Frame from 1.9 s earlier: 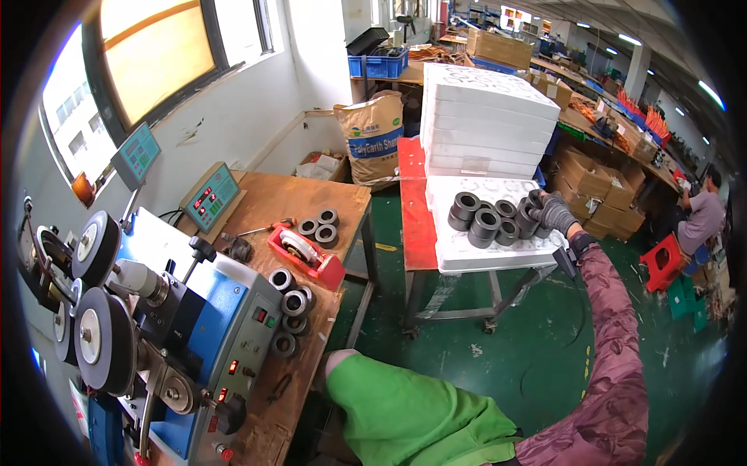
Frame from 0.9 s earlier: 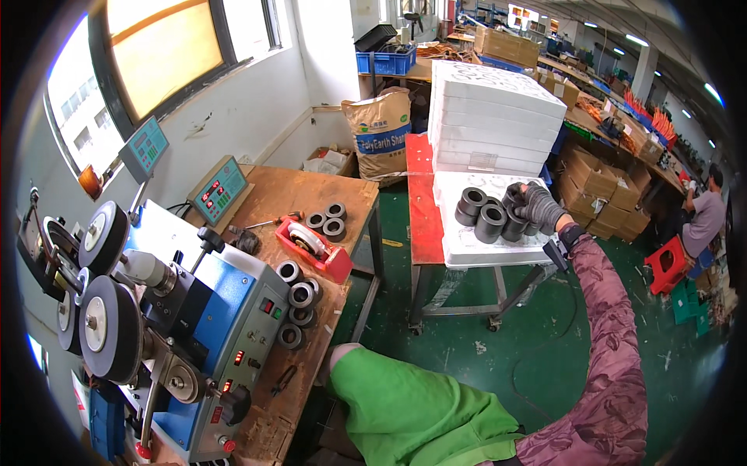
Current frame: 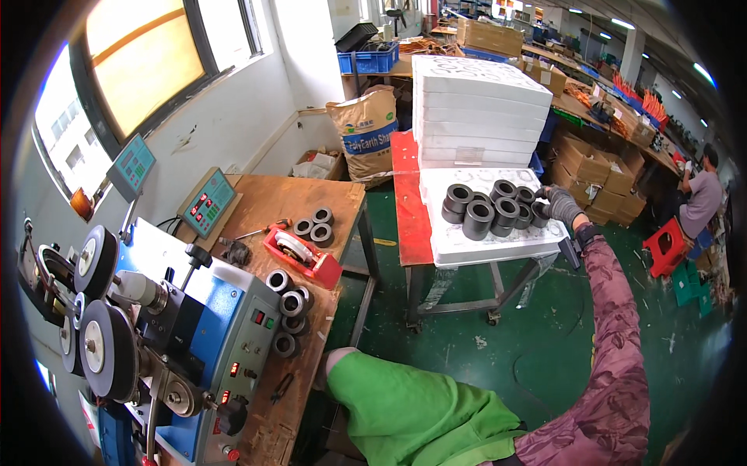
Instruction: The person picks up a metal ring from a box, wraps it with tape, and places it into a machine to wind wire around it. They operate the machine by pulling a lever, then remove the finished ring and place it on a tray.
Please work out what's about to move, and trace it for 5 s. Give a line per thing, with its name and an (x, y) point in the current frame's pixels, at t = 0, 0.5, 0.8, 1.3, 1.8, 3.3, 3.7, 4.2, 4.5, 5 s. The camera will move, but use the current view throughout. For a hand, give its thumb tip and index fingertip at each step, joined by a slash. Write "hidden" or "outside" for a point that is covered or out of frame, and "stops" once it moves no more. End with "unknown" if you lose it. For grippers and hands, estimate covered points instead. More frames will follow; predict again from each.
stacked dark metal rings: (542, 207) (537, 209) (543, 194) (517, 188) (513, 192) hidden hidden hidden hidden hidden
left hand: outside outside outside outside outside outside (239, 462)/(208, 458) (247, 432)/(203, 428) (240, 427)/(200, 428) (241, 428)/(201, 429)
right hand: (540, 206)/(536, 192) (540, 208)/(539, 196) (547, 197)/(547, 186) (521, 190)/(521, 184) (516, 192)/(516, 185) (350, 415)/(336, 408) (302, 402)/(286, 392) (295, 390)/(287, 376) stops

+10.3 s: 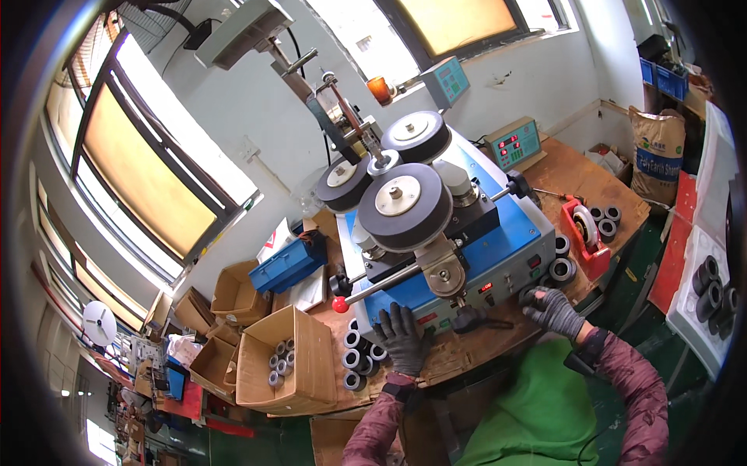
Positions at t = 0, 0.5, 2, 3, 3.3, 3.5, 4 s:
tape-wrapped metal ring: (384, 163) (384, 163) (398, 174) (441, 233) (527, 412) (510, 450) (433, 366)
red-knobbed lever arm with roller: (382, 285) (394, 279) (452, 343) stops
scrap strip of clear tape: hidden hidden (395, 157) (403, 169) (461, 201) (599, 326) (618, 299)
left hand: (433, 333)/(405, 306) (382, 306)/(363, 290) (390, 159)/(408, 182) (440, 241)/(424, 220) (514, 430)/(522, 389) (510, 455)/(519, 427) (435, 369)/(435, 365)
right hand: (526, 313)/(525, 302) (485, 203)/(483, 203) (399, 157)/(406, 164) (404, 160)/(402, 179) (529, 246)/(506, 251) (624, 259)/(611, 253) (580, 323)/(577, 323)

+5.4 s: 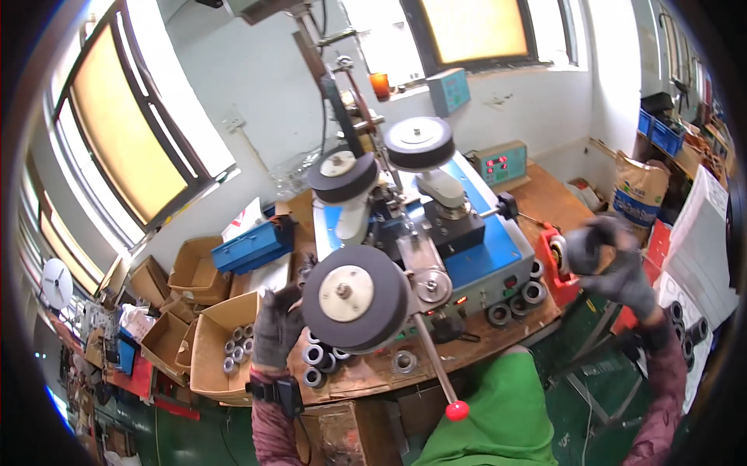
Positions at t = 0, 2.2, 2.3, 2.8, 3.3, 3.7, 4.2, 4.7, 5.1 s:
dark metal ring: (586, 248) (397, 166) (392, 166) (391, 161) stops
red-knobbed lever arm with roller: (434, 359) (434, 359) (433, 358) (364, 304) (366, 287) (374, 279) (380, 281) (377, 280) (373, 279)
left hand: (273, 295)/(296, 283) (418, 364)/(433, 359) (406, 394)/(457, 380) (327, 301)/(334, 307) (337, 278)/(349, 297) (337, 277)/(335, 275) (341, 283)/(342, 279) (343, 278)/(341, 274) (338, 280)/(336, 276)
right hand: (586, 283)/(596, 230) (422, 176)/(399, 151) (413, 174)/(397, 149) (415, 169)/(395, 152) (439, 156)/(431, 123) (507, 141)/(501, 117) outside outside (339, 24)/(344, 33)

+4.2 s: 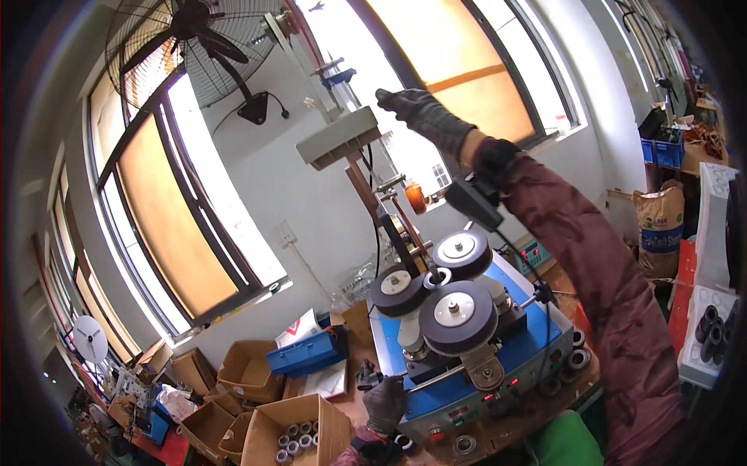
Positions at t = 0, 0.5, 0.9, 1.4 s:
clear feed tape: (356, 99) (355, 99) (373, 145) (465, 347)
left hand: (398, 383)/(398, 380) (399, 379)/(397, 376) (395, 381)/(393, 378) (474, 371)/(477, 364)
right hand: (377, 95)/(383, 116) (358, 107)/(355, 107) (381, 174)/(384, 179) (487, 380)/(484, 370)

